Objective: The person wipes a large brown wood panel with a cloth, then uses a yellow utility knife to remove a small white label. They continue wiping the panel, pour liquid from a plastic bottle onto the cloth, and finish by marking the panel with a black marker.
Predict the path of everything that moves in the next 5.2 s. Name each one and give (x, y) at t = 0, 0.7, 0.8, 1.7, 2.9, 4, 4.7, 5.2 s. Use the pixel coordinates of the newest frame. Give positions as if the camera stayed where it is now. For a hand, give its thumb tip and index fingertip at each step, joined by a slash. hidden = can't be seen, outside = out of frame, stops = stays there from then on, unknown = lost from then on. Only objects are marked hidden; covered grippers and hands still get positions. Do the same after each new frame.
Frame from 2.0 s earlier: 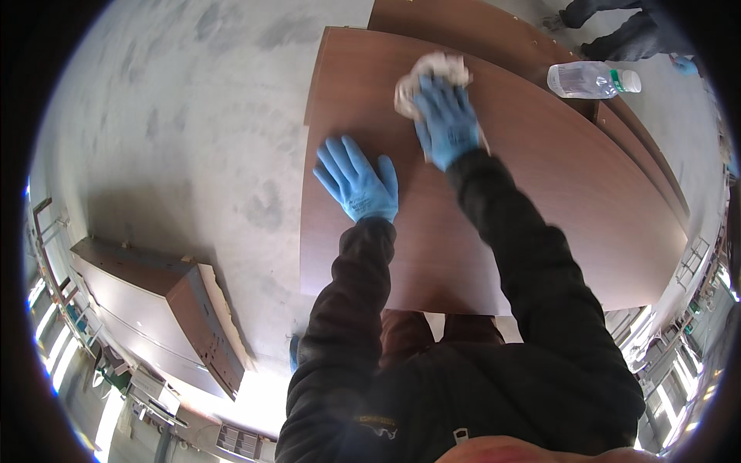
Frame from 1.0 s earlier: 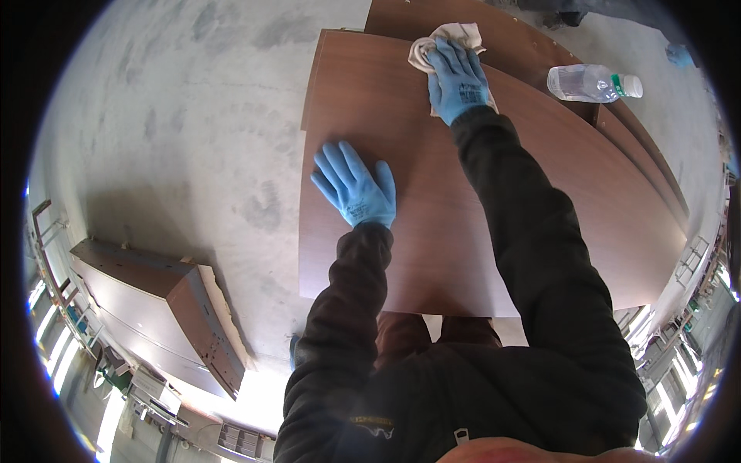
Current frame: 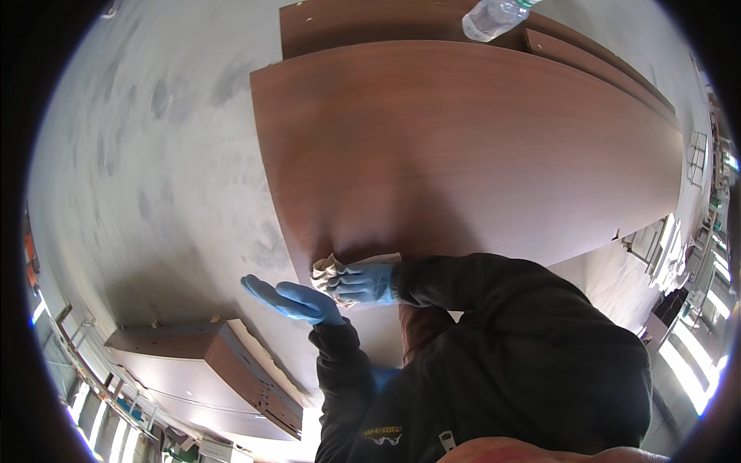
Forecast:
off-white wiping cloth: (338, 275) (455, 53) (432, 52) (375, 73) (438, 82) (608, 89) (628, 116) (525, 135)
left hand: (277, 286)/(248, 276) (394, 224)/(355, 214) (399, 220)/(360, 211) (402, 221)/(362, 212) (392, 223)/(358, 213) (352, 230)/(320, 220) (349, 231)/(318, 221) (352, 226)/(320, 215)
right hand: (351, 283)/(338, 281) (438, 74)/(449, 50) (410, 74)/(419, 48) (372, 105)/(366, 84) (428, 124)/(422, 95) (600, 94)/(601, 85) (618, 110)/(625, 105) (520, 165)/(522, 139)

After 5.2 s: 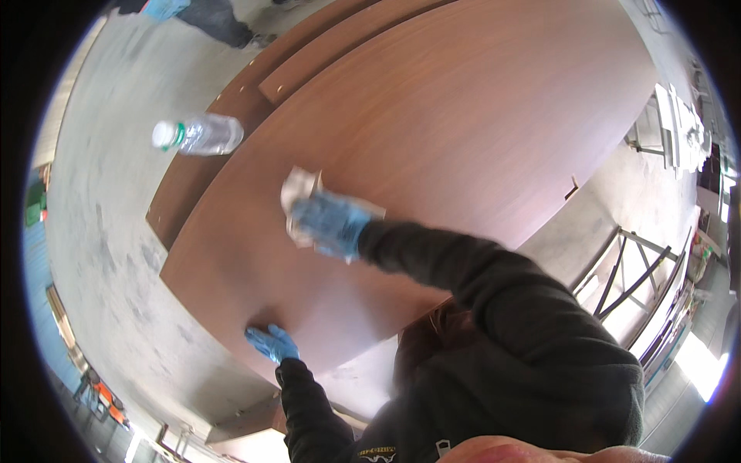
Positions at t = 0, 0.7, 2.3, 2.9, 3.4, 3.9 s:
off-white wiping cloth: (307, 206) (346, 152) (541, 72) (506, 3) (534, 1) outside
left hand: (270, 325)/(247, 327) (350, 394)/(337, 401) (557, 147)/(537, 130) (548, 95)/(531, 87) (544, 99)/(530, 87) (545, 101)/(529, 88)
right hand: (322, 238)/(300, 219) (324, 205)/(328, 177) (550, 96)/(554, 75) (523, 15)/outside (550, 11)/outside outside

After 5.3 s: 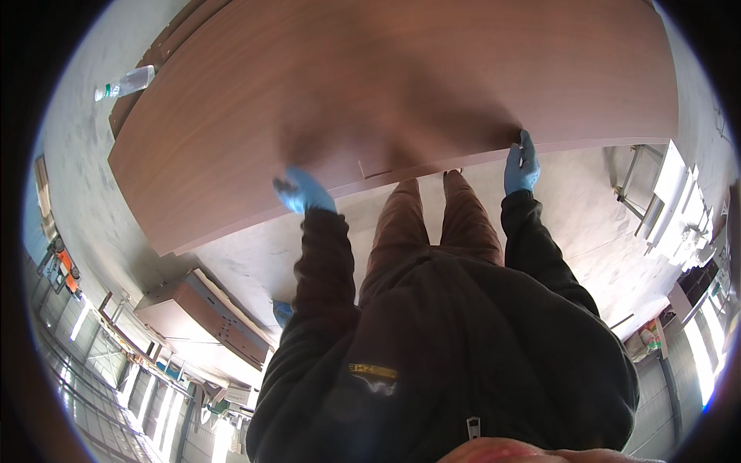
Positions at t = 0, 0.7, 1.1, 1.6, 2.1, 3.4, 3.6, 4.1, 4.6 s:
large brown wood panel: (382, 87) (372, 74) (375, 69) (386, 73) (379, 88) (366, 103) (393, 94) (635, 136) (635, 136)
left hand: (293, 165)/(277, 176) (296, 176)/(310, 171) (301, 180)/(312, 173) (306, 199)/(326, 190) (355, 208)/(344, 204) (362, 200)/(359, 202) (363, 194)/(356, 190) (371, 202)/(371, 200) (390, 184)/(382, 163)
right hand: (515, 143)/(522, 133) (530, 121)/(518, 118) (529, 124)/(519, 121) (531, 144)/(519, 142) (523, 142)/(528, 159) outside (449, 40)/(455, 14) (443, 252)/(448, 237) (412, 330)/(412, 322)

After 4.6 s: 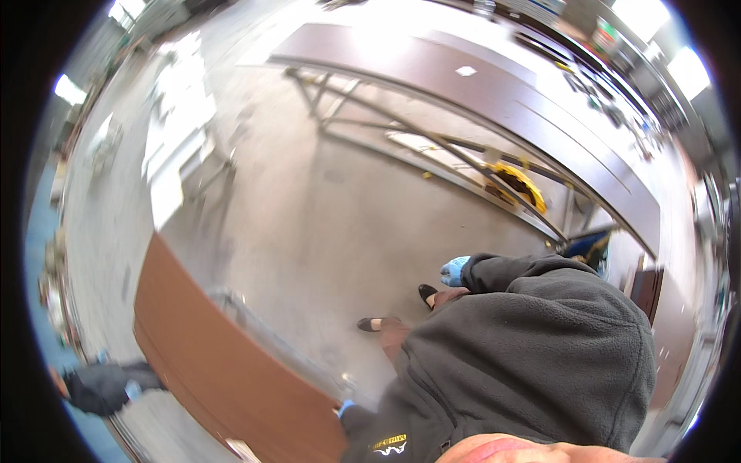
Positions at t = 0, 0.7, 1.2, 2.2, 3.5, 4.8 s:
yellow utility knife: hidden (568, 68) (568, 68) (568, 68) (560, 76) (355, 388)
left hand: (339, 395)/(335, 402) (459, 146)/(441, 130) (501, 115)/(487, 97) (505, 118)/(490, 99) (506, 112)/(490, 96) (384, 404)/(384, 407)
right hand: (442, 282)/(443, 276) (556, 136)/(556, 135) (558, 79)/(563, 72) (554, 84)/(558, 80) (556, 79)/(552, 79) (368, 375)/(357, 374)

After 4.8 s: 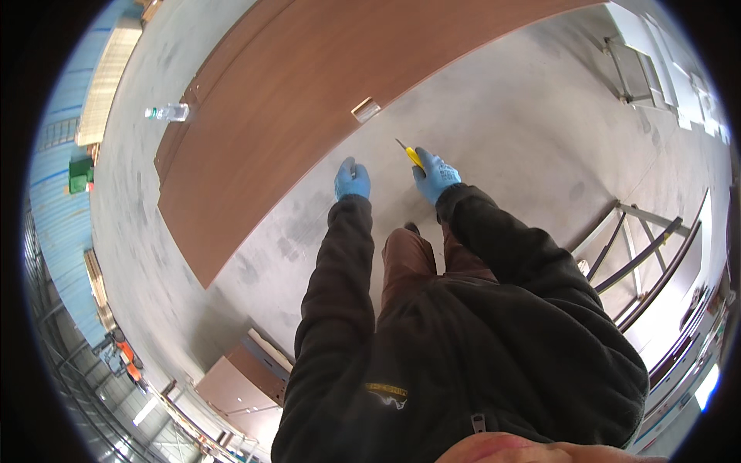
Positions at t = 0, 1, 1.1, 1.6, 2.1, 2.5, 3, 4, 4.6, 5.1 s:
yellow utility knife: (412, 155) (376, 122) (374, 120) (370, 117) (417, 151) (366, 131) (365, 126) (384, 104) (376, 102) (366, 125)
left hand: (359, 164)/(351, 160) (353, 129)/(362, 129) (354, 129)/(362, 130) (354, 131)/(361, 131) (352, 132)/(360, 132) (350, 132)/(361, 137) (359, 138)/(369, 138) (351, 132)/(357, 139) (352, 134)/(362, 141) (357, 138)/(364, 146)
right hand: (415, 168)/(417, 153) (389, 140)/(396, 135) (388, 139)/(395, 137) (385, 139)/(391, 137) (417, 162)/(420, 169) (378, 128)/(371, 134) (371, 128)/(369, 130) (390, 122)/(399, 111) (381, 120)/(390, 113) (373, 145)/(385, 144)

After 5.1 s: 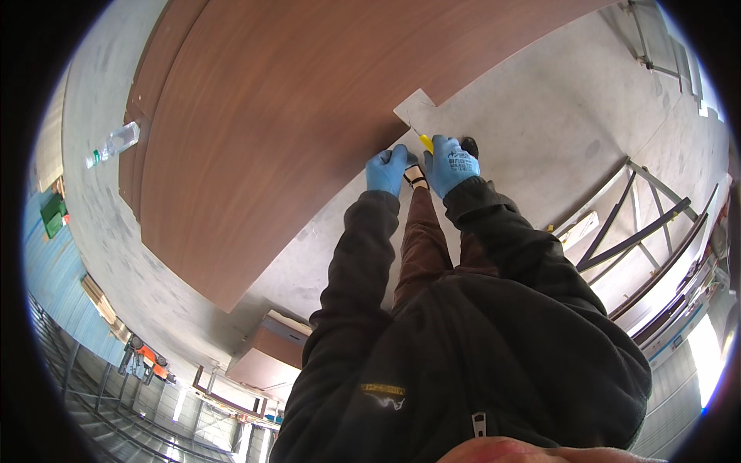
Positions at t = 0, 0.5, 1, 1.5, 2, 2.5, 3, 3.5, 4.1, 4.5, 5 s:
yellow utility knife: (426, 142) (423, 144) (423, 145) (417, 143) (431, 159) (464, 148) (452, 121) (453, 124) (448, 123) (449, 122) (474, 149)
left hand: (398, 143)/(405, 148) (387, 117)/(413, 101) (390, 114)/(411, 111) (387, 114)/(406, 111) (388, 114)/(408, 116) (420, 112)/(421, 99) (424, 109)/(420, 98) unknown
right hand: (424, 154)/(437, 149) (425, 156)/(434, 154) (426, 154)/(432, 154) (426, 155)/(429, 153) (429, 167)/(435, 167) (457, 154)/(467, 152) (452, 128)/(463, 129) (452, 132)/(463, 134) (447, 130)/(459, 132) (447, 129)/(460, 132) (477, 158)/(480, 159)

